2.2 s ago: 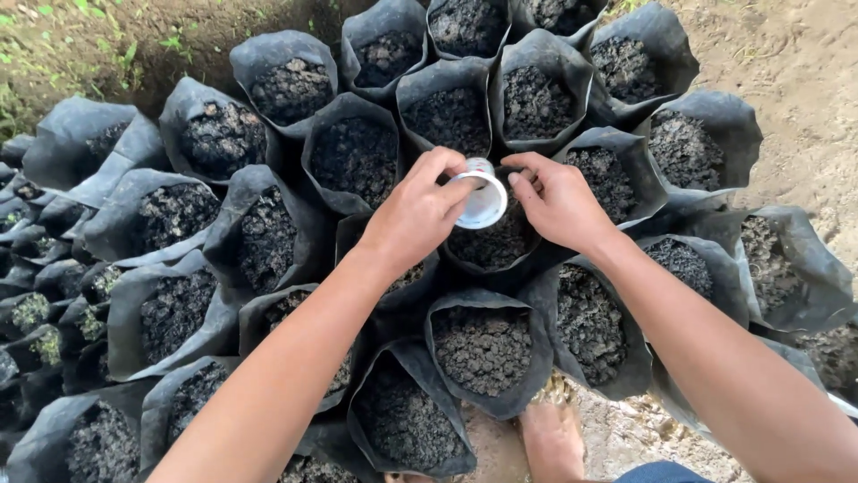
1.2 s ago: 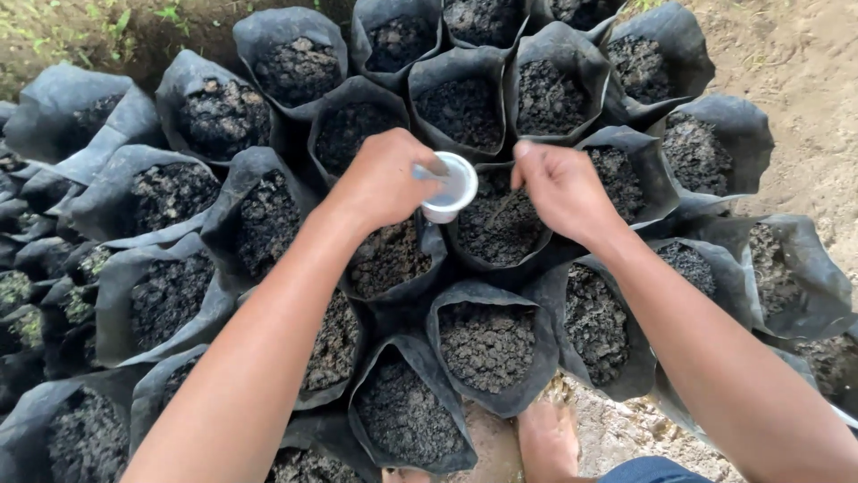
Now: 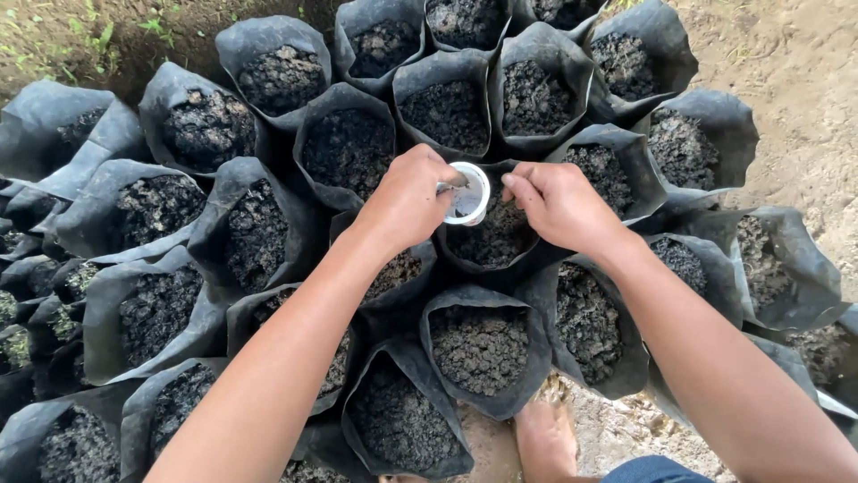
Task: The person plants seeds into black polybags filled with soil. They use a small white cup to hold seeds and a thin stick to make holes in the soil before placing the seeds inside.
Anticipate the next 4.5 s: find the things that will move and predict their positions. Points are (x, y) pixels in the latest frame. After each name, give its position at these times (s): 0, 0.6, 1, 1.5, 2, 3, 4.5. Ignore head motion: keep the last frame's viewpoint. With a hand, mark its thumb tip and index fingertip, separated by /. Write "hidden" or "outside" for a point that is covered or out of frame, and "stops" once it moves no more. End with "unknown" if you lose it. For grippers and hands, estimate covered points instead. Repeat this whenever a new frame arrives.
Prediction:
small white cup with red dots: (464, 193) (474, 197) (488, 197) (498, 196) (502, 196) (500, 201) (439, 206)
left hand: (448, 190)/(458, 184) (461, 193)/(471, 186) (477, 191)/(488, 188) (496, 203)/(488, 193) (498, 198)/(503, 190) (488, 201)/(500, 205) (429, 212)/(419, 220)
right hand: (509, 174)/(503, 198) (515, 223)/(505, 198) (490, 240)/(498, 183) (509, 215)/(497, 175) (512, 205)/(511, 157) (516, 197)/(509, 172) (427, 238)/(458, 214)

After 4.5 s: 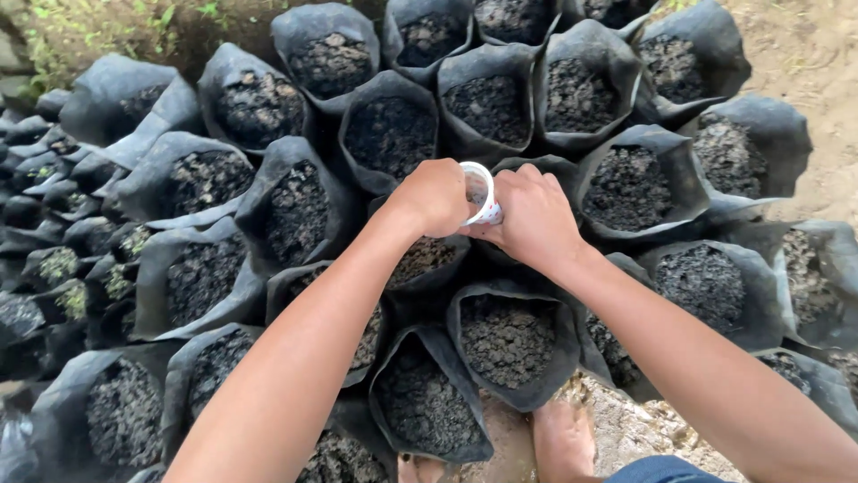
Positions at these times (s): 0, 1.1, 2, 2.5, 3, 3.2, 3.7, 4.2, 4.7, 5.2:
small white cup with red dots: (477, 196) (445, 215) (445, 221) (442, 225) stops
thin wooden stick: hidden (555, 216) (545, 217) (544, 217) (548, 207) (544, 192) (511, 101) (516, 91) (520, 98) (521, 97)
left hand: (469, 201)/(457, 209) (422, 208)/(424, 211) (446, 218)/(432, 186) (459, 224)/(438, 188) (450, 222)/(432, 194) (465, 207)/(445, 196) (486, 81)/(473, 118) (484, 110)/(483, 121) (500, 124)/(488, 108) (506, 108)/(498, 104)
right hand: (464, 227)/(496, 205) (438, 235)/(442, 206) (545, 223)/(554, 203) (538, 200)/(535, 208) (560, 163)/(553, 179) (570, 145)/(560, 176) (534, 91)/(519, 96) (533, 74)/(523, 92) (543, 73)/(532, 91) (537, 77)/(526, 89)

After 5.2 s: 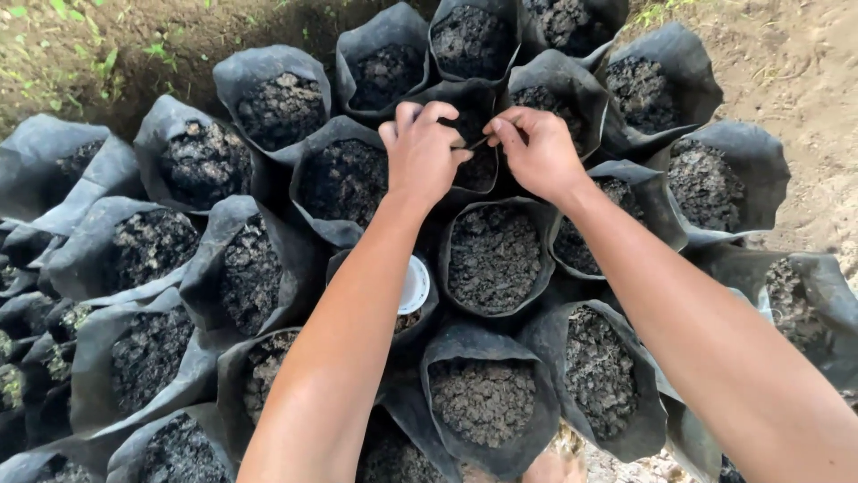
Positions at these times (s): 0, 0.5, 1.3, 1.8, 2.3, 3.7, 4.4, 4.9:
thin wooden stick: (480, 142) (480, 139) (494, 115) (480, 135) (486, 141) hidden (462, 161) hidden
left hand: (468, 148)/(460, 143) (471, 169)/(459, 139) (457, 154)/(455, 169) (473, 151)/(463, 152) (469, 153)/(462, 145) (431, 152)/(420, 123) (422, 154)/(413, 138) (409, 157)/(409, 130)
right hand: (496, 118)/(486, 130) (506, 115)/(491, 123) (516, 82)/(517, 110) (499, 114)/(487, 129) (506, 119)/(494, 131) (495, 125)/(486, 127) (462, 142)/(464, 151) (448, 123)/(441, 139)

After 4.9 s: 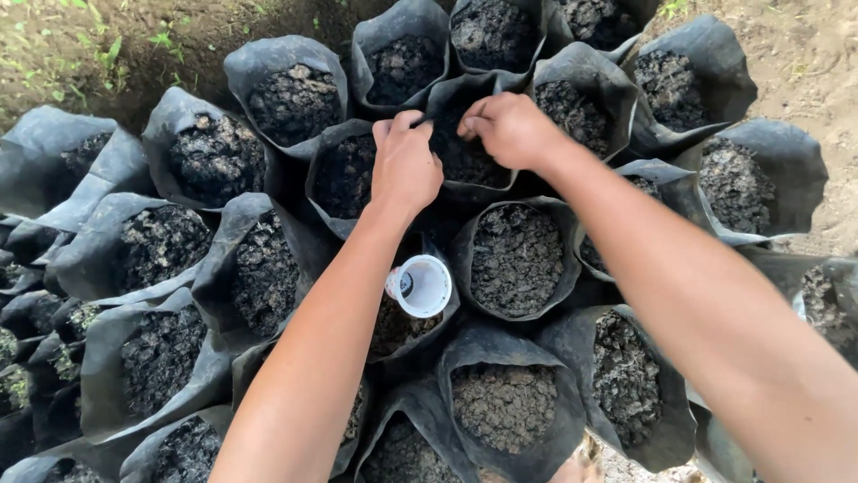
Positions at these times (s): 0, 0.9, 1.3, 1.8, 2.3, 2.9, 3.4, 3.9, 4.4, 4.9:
thin wooden stick: hidden hidden hidden hidden hidden hidden (494, 123) (496, 144) hidden hidden
left hand: (429, 155)/(428, 126) (438, 157)/(434, 141) (451, 176)/(439, 141) (449, 191)/(439, 159) (474, 185)/(454, 142) (475, 180)/(446, 138) (485, 179)/(448, 162) (477, 178)/(443, 152) (477, 178)/(451, 125) (471, 183)/(442, 132)
right hand: (470, 119)/(462, 136) (452, 117)/(440, 125) (476, 127)/(479, 137) (475, 144)/(479, 153) (487, 141)/(490, 153) (504, 127)/(511, 138) (507, 92)/(502, 113) (503, 122)/(498, 145) (490, 104)/(484, 110) (482, 93)/(484, 103)

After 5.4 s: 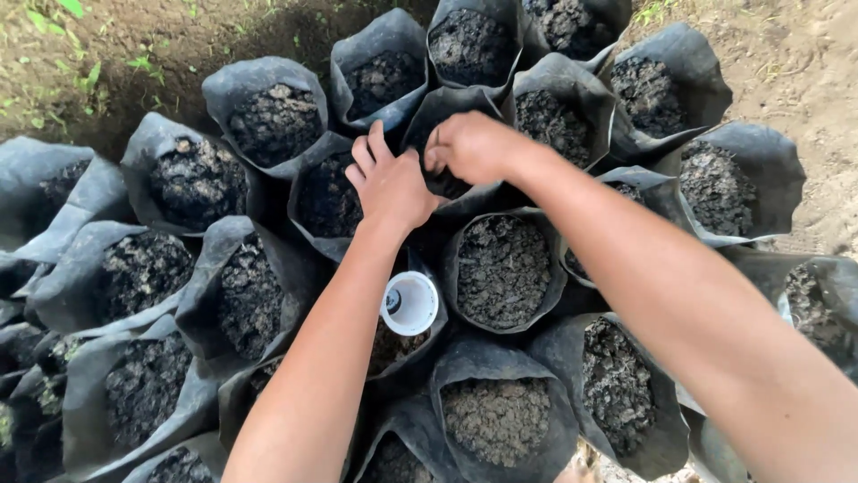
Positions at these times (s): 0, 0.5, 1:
right hand: (424, 153)/(430, 166) (430, 149)/(439, 158) (461, 131)/(472, 141)

